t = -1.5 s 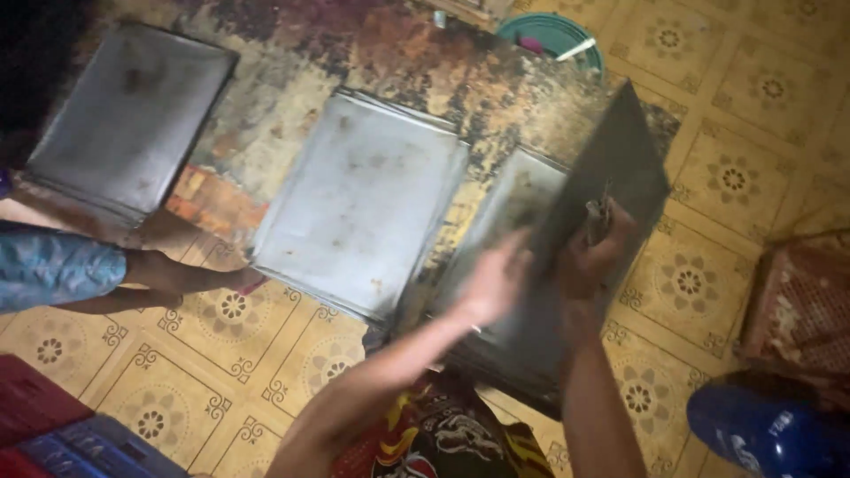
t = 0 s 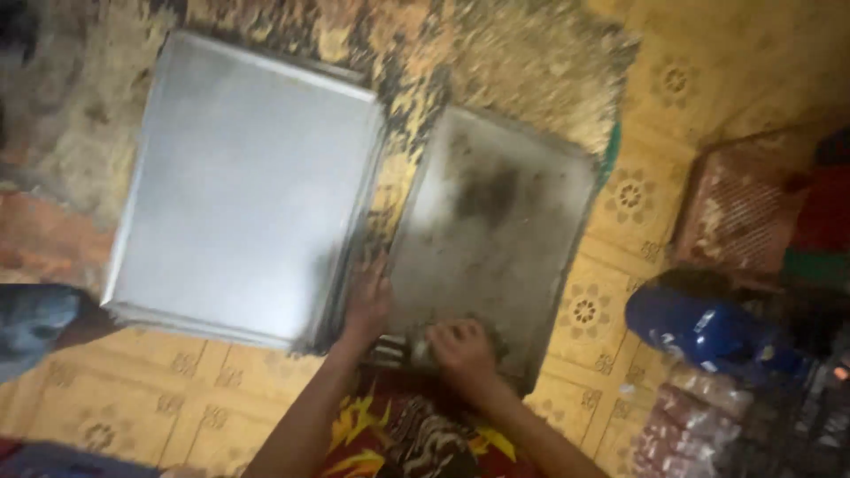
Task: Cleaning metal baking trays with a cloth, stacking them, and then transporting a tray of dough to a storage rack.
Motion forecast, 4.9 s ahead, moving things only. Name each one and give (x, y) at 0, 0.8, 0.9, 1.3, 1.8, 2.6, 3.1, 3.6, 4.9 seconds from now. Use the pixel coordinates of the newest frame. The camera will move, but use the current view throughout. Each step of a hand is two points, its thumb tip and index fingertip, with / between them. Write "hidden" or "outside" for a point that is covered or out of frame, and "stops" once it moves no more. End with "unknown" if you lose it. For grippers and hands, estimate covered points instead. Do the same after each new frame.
grey wiping cloth: (441, 345) (466, 163) (474, 145) (530, 335) (534, 256) (472, 379) (496, 276) (519, 181) (546, 323)
metal baking tray with dark patch: (489, 239) (489, 239) (489, 239) (489, 239) (512, 245) (249, 202) stops
blotchy metal baking tray: hidden hidden hidden hidden (421, 307) (421, 307) (421, 307) (421, 307) (499, 277)
left hand: (385, 283)/(386, 260) (369, 277)/(372, 248) (372, 276)/(374, 249) (382, 290)/(383, 257) (432, 331)/(436, 291) (397, 315)/(387, 273) (391, 298)/(391, 269) (379, 293)/(384, 265) (415, 298)/(413, 279)
right hand: (452, 327)/(448, 322) (463, 171)/(465, 156) (466, 157)/(468, 136) (529, 342)/(525, 316) (507, 274)/(523, 250) (463, 377)/(461, 376) (542, 236)/(549, 216) (517, 205)/(523, 186) (551, 339)/(555, 317)

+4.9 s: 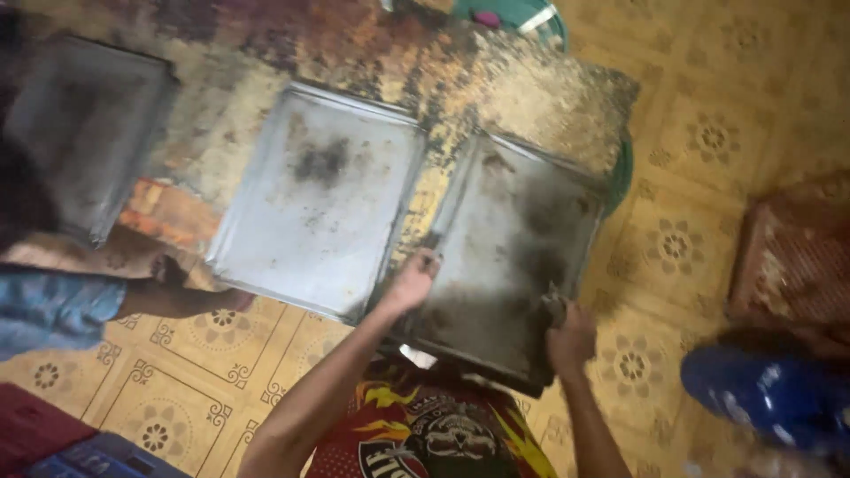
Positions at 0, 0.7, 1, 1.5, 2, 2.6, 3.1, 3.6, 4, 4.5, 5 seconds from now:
grey wiping cloth: (554, 308) (483, 297) (515, 246) (559, 177) hidden hidden hidden (514, 203) (475, 287) (478, 346) hidden
blotchy metal baking tray: (507, 252) (307, 200) (314, 202) (314, 202) (314, 202) (314, 202) (314, 202) (314, 202) hidden hidden hidden
dark-stained metal baking tray: hidden (502, 240) (502, 240) (502, 240) (502, 240) (502, 240) (502, 240) (520, 214) (301, 191) (307, 193) (307, 193)
left hand: (436, 265)/(437, 252) (197, 201)/(207, 186) (377, 262)/(381, 239) (417, 270)/(416, 242) (409, 263)/(409, 240) (400, 259)/(405, 239) (416, 256)/(413, 238) (450, 262)/(455, 235) (197, 206)/(205, 183) (411, 285)/(412, 258) (409, 275)/(411, 255)
right hand: (558, 322)/(563, 304) (478, 294)/(485, 286) (497, 347)/(500, 331) (561, 197)/(566, 185) (514, 191)/(515, 179) (476, 178)/(483, 164) (489, 313)/(477, 306) (521, 209)/(530, 199) (471, 286)/(478, 277) (497, 345)/(494, 327) (500, 280)/(500, 283)

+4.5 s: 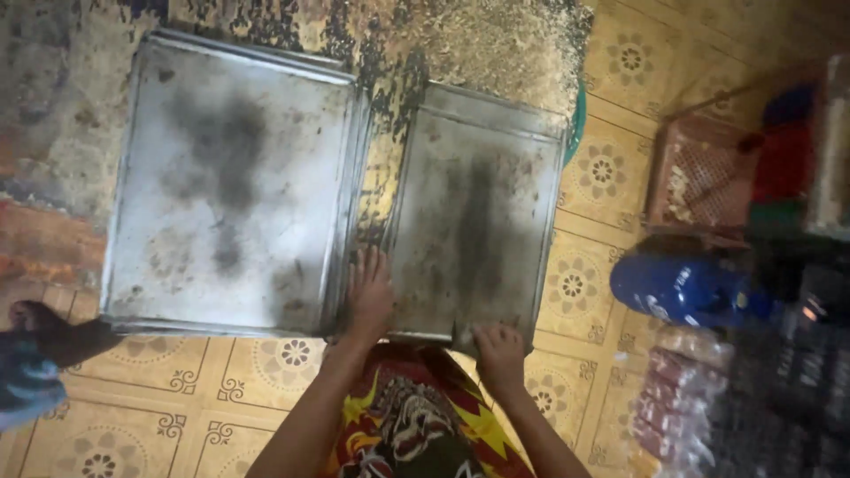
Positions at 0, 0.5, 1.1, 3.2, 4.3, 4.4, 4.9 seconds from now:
grey wiping cloth: (473, 336) hidden hidden (479, 314) (482, 120) (473, 118) (444, 110)
left hand: (389, 283)/(384, 253) (385, 272)/(382, 248) (372, 270)/(371, 245) (364, 277)/(364, 263) (382, 274)/(380, 238) (376, 273)/(376, 236) (371, 269)/(370, 233)
right hand: (492, 332)/(487, 314) (486, 264)/(485, 266) (426, 277)/(425, 271) (491, 322)/(486, 306) (479, 138)/(481, 125) (457, 194)/(458, 192) (444, 130)/(445, 102)

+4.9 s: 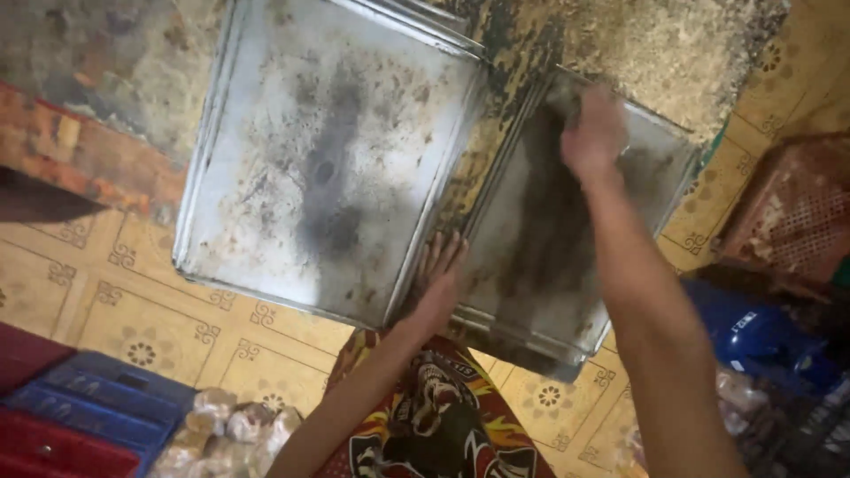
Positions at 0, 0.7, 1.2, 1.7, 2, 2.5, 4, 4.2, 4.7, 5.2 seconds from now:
grey wiping cloth: (579, 117) (624, 324) (629, 315) (530, 337) (527, 337) (520, 338) (599, 319) (612, 313) (581, 318) (524, 345)
metal baking tray with dark streak: (571, 219) (573, 224) (503, 177) (321, 148) (321, 148) (321, 148) (321, 148) (321, 148) (321, 148) hidden
lightly stained metal baking tray: hidden hidden (560, 226) (560, 226) (560, 226) (560, 226) (551, 224) (552, 220) (384, 138) (333, 145)
left hand: (456, 280)/(466, 244) (498, 257)/(482, 243) (389, 306)/(390, 247) (399, 270)/(410, 263) (479, 286)/(471, 251) (489, 303)/(476, 267) (466, 256)/(454, 244) (498, 278)/(490, 243) (252, 275)/(248, 214) (478, 301)/(483, 270)
right hand: (571, 139)/(583, 107) (630, 330)/(637, 318) (643, 303)/(668, 293) (539, 352)/(543, 334) (574, 303)/(578, 289) (531, 319)/(529, 316) (599, 337)/(613, 310) (619, 322)/(628, 306) (572, 316)/(588, 307) (533, 356)/(536, 331)

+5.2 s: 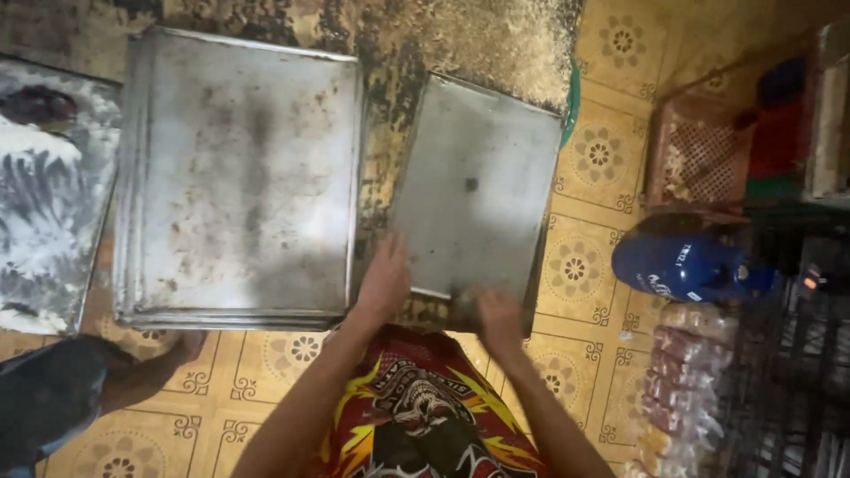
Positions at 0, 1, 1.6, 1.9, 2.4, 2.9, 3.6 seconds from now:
grey wiping cloth: (470, 305) (492, 122) (453, 100) (437, 294) (564, 219) (483, 275) (593, 319)
metal baking tray with small spot: (471, 193) (471, 193) (471, 193) (471, 193) (519, 208) (226, 192) (289, 205)
left hand: (410, 270)/(406, 241) (397, 267)/(393, 237) (397, 298)/(384, 235) (393, 263)/(390, 232) (474, 250)/(469, 219) (122, 232)/(130, 214) (512, 340)/(509, 314)
right hand: (482, 313)/(475, 288) (496, 148)/(503, 117) (452, 113)/(452, 101) (441, 282)/(442, 279) (549, 219)/(556, 223) (481, 273)/(483, 263) (580, 331)/(586, 319)

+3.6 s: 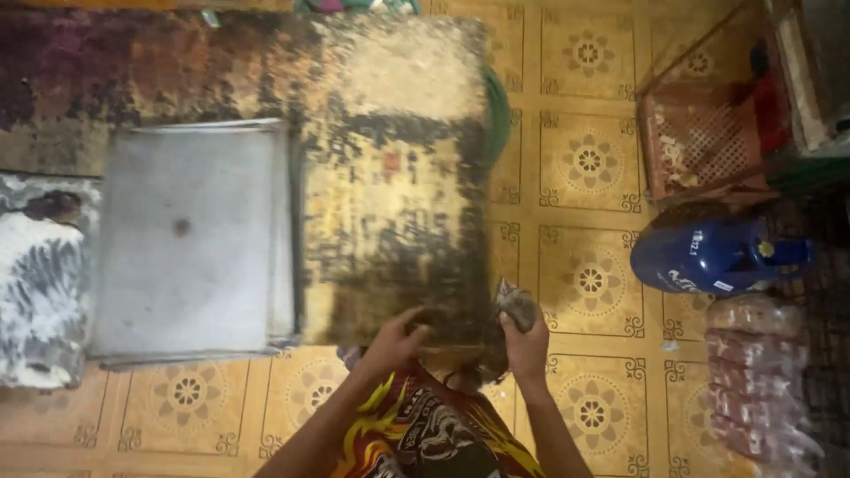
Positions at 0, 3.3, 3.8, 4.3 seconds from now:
left hand: (432, 338)/(432, 315) outside outside outside

